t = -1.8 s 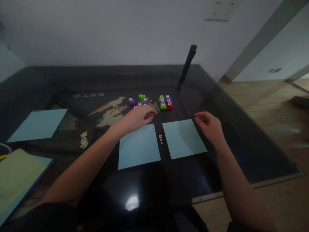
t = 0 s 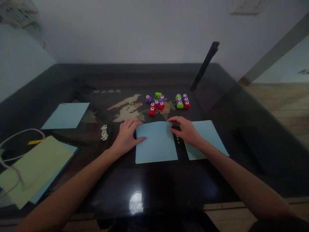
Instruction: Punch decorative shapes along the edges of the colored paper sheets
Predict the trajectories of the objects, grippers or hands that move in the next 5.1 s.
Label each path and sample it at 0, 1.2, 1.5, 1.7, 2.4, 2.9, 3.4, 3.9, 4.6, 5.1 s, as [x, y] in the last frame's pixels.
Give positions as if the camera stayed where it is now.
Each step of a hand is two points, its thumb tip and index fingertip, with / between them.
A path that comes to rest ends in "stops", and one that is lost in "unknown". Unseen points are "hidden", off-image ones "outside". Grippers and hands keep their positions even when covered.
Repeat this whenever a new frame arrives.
purple craft punch: [162, 100] [162, 100] [162, 100] [162, 100] [162, 100] [162, 100] [163, 99] [174, 100] [186, 129] [184, 132]
left hand: [145, 136]/[143, 126] [146, 133]/[140, 139] [145, 132]/[140, 139] [145, 132]/[142, 138] [145, 132]/[143, 136] [144, 131]/[143, 135] [144, 131]/[144, 134] [143, 131]/[142, 135] [148, 138]/[145, 142] [147, 139]/[145, 143]
right hand: [171, 129]/[167, 123] [170, 130]/[171, 122] [169, 131]/[170, 125] [169, 132]/[169, 125] [170, 125]/[171, 124] [168, 100]/[162, 97] [167, 101]/[160, 100] [172, 105]/[168, 96] [185, 130]/[183, 125] [182, 131]/[180, 131]

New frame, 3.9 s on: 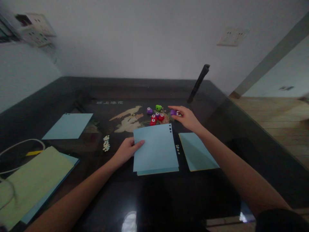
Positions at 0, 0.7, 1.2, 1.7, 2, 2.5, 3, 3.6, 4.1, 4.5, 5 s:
light blue paper sheet: [154, 148] [159, 155] stops
purple craft punch: [174, 113] [186, 137] [184, 140] [184, 141] [184, 141] [184, 142] [180, 143] stops
left hand: [146, 142]/[144, 146] [151, 149]/[147, 153] [149, 149]/[147, 154] [150, 149]/[148, 153] [150, 149]/[148, 152] [150, 149]/[148, 152] stops
right hand: [171, 117]/[168, 109] [185, 140]/[183, 136] [183, 141]/[180, 142] [182, 142]/[181, 142] [182, 143]/[181, 142] [181, 143]/[181, 143] [178, 146]/[178, 143] stops

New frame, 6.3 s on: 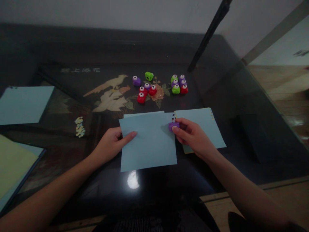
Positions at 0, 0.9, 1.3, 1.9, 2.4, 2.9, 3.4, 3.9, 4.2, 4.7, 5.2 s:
light blue paper sheet: [148, 140] [148, 140] [148, 139] [149, 140] [150, 140] [152, 137] [153, 140] [152, 141] [153, 140] [149, 137] [146, 132]
purple craft punch: [174, 127] [174, 127] [174, 127] [174, 127] [175, 126] [177, 126] [178, 127] [178, 126] [179, 125] [182, 123] [183, 123]
left hand: [136, 134]/[136, 138] [137, 134]/[136, 139] [137, 134]/[136, 139] [137, 135]/[137, 139] [138, 135]/[137, 138] [138, 136]/[133, 144] [138, 136]/[128, 145] [137, 135]/[129, 143] [137, 134]/[130, 142] [135, 131]/[129, 138] [132, 126]/[130, 131]
right hand: [170, 128]/[171, 125] [170, 129]/[171, 125] [170, 128]/[170, 126] [171, 129]/[171, 125] [171, 127]/[172, 125] [173, 127]/[174, 124] [174, 128]/[173, 125] [174, 129]/[173, 125] [175, 127]/[174, 123] [177, 125]/[174, 122] [181, 118]/[176, 122]

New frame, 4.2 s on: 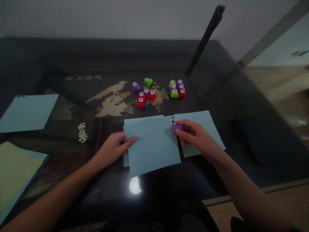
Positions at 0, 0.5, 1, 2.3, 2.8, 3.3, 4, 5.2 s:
light blue paper sheet: [153, 144] [149, 141] [146, 136] [136, 125] [137, 128] [138, 129] [148, 136] [202, 132]
purple craft punch: [177, 130] [179, 127] [178, 125] [189, 94] [189, 85] stops
left hand: [137, 139]/[130, 147] [135, 136]/[130, 142] [132, 131]/[130, 136] [126, 126]/[126, 126] [128, 126]/[125, 127] [128, 127]/[127, 128] [131, 130]/[130, 136] [181, 117]/[186, 107]
right hand: [174, 131]/[173, 127] [176, 129]/[173, 126] [179, 122]/[175, 125] [189, 92]/[191, 94] [189, 83]/[191, 82] unknown

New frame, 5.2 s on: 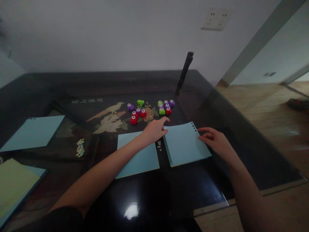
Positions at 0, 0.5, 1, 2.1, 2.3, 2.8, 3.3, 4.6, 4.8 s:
left hand: [167, 131]/[171, 122] [166, 132]/[168, 123] [162, 135]/[167, 128] [162, 134]/[165, 129] [162, 134]/[165, 130] [162, 133]/[165, 129] [162, 134]/[165, 129] [161, 134]/[166, 130] [153, 123]/[157, 122]
right hand: [198, 137]/[197, 132] [196, 139]/[196, 133] [197, 137]/[196, 131] [198, 157]/[192, 137] [198, 160]/[191, 137] [198, 159]/[190, 138] [197, 158]/[191, 137] [196, 144]/[193, 134] [198, 140]/[195, 132]

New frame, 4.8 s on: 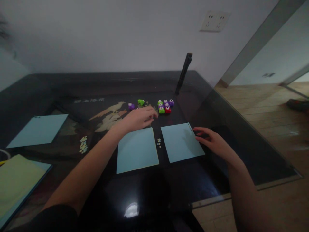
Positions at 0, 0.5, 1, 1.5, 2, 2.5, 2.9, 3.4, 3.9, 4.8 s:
light blue paper sheet: [138, 149] [138, 149] [138, 149] [137, 147] [130, 141] [135, 143] [135, 145] [134, 141] [136, 142] [138, 147]
red craft punch: [143, 112] [143, 112] [143, 112] [143, 112] [143, 112] [143, 112] [143, 112] [143, 112] [145, 113] [166, 130]
left hand: [153, 121]/[156, 120] [120, 137]/[123, 131] [126, 145]/[125, 130] [126, 144]/[123, 134] [120, 135]/[117, 135] [125, 143]/[126, 142] [125, 147]/[122, 152] [125, 142]/[123, 145] [125, 143]/[124, 145] [128, 147]/[128, 150]
right hand: [195, 137]/[193, 130] [170, 131]/[168, 127] [150, 141]/[148, 125] [153, 137]/[147, 128] [150, 134]/[147, 125] [150, 137]/[153, 136] [150, 137]/[154, 138] [146, 113]/[148, 111] [142, 114]/[146, 112] [165, 132]/[164, 125]

